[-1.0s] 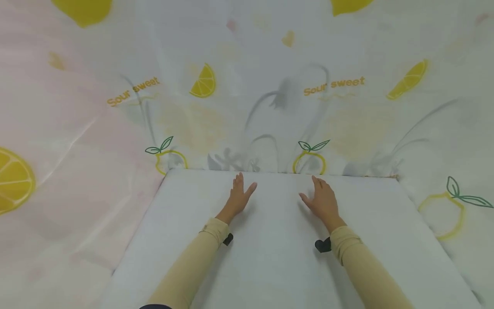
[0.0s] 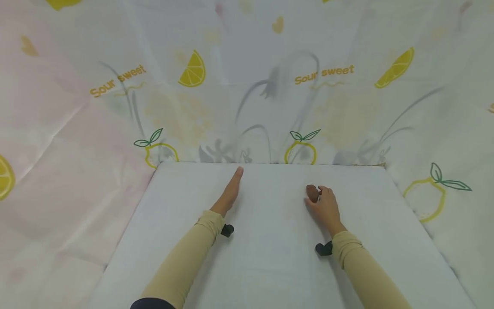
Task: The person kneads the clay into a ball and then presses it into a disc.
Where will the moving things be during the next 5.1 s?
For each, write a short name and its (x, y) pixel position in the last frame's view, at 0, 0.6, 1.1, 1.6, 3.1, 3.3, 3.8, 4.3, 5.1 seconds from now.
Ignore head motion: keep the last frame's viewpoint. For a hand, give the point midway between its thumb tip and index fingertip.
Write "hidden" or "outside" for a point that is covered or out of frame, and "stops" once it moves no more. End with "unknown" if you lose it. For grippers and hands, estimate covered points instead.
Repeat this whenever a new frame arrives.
brown lump of clay: (312, 192) (313, 191) (294, 187) (268, 187) (259, 189) (260, 189) (261, 190) (258, 191) (266, 184)
left hand: (236, 168) (238, 168) (242, 167) (241, 165) (251, 165) (253, 165) (254, 164) (254, 165) (255, 159)
right hand: (309, 193) (311, 193) (292, 189) (266, 189) (262, 174) (262, 172) (263, 171) (257, 165) (266, 159)

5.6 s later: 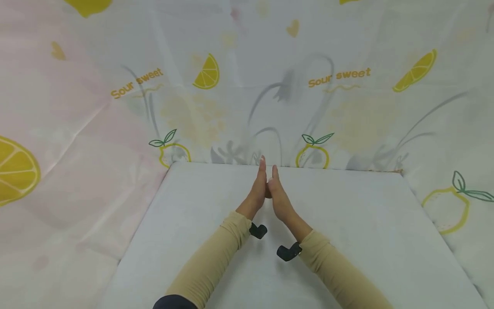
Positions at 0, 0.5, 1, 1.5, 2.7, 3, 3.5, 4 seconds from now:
right hand: (269, 173) (265, 165) (274, 156) (267, 167) (279, 158) (272, 166) (268, 164) (280, 156)

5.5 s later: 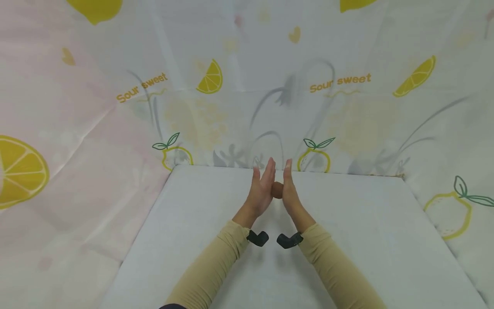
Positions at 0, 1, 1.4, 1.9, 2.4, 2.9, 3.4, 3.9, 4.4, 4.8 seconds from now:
brown lump of clay: (277, 190) (278, 193) (278, 193) (270, 197) (275, 192) (280, 191) (269, 195) (272, 193) (278, 191) (268, 198)
right hand: (285, 163) (288, 161) (286, 166) (278, 176) (283, 159) (288, 159) (274, 175) (278, 162) (284, 164) (270, 173)

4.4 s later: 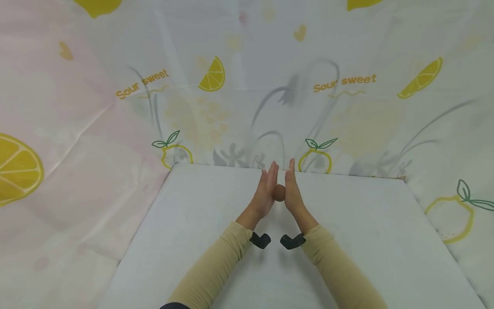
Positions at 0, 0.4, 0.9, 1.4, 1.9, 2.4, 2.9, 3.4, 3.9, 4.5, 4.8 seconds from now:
brown lump of clay: (279, 192) (269, 198) (278, 191) (271, 194) (275, 193) (278, 194) (273, 196) (280, 192) (271, 197) (281, 193) (274, 196)
right hand: (286, 164) (272, 173) (286, 156) (277, 170) (279, 161) (282, 163) (277, 166) (286, 159) (273, 170) (287, 161) (279, 171)

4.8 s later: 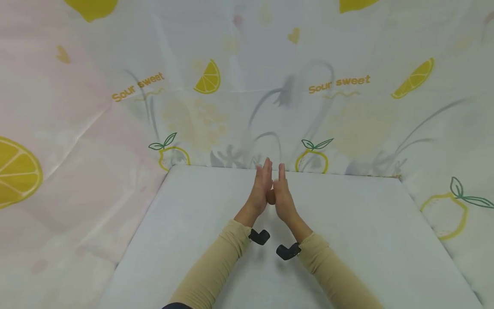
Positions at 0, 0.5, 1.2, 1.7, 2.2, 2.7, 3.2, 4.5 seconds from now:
left hand: (260, 161) (266, 168) (264, 163) (267, 167) (269, 168) (266, 164) (272, 170) (270, 168)
right hand: (276, 171) (274, 166) (280, 166) (275, 165) (284, 160) (274, 171) (281, 158) (284, 158)

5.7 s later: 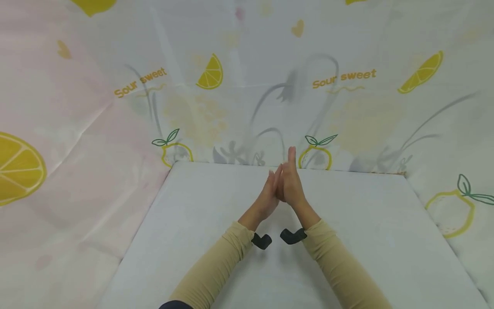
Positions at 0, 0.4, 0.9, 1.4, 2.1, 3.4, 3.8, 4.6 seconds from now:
right hand: (285, 155) (282, 165) (280, 161) (288, 157) (283, 161) (282, 159) (289, 155) (278, 166)

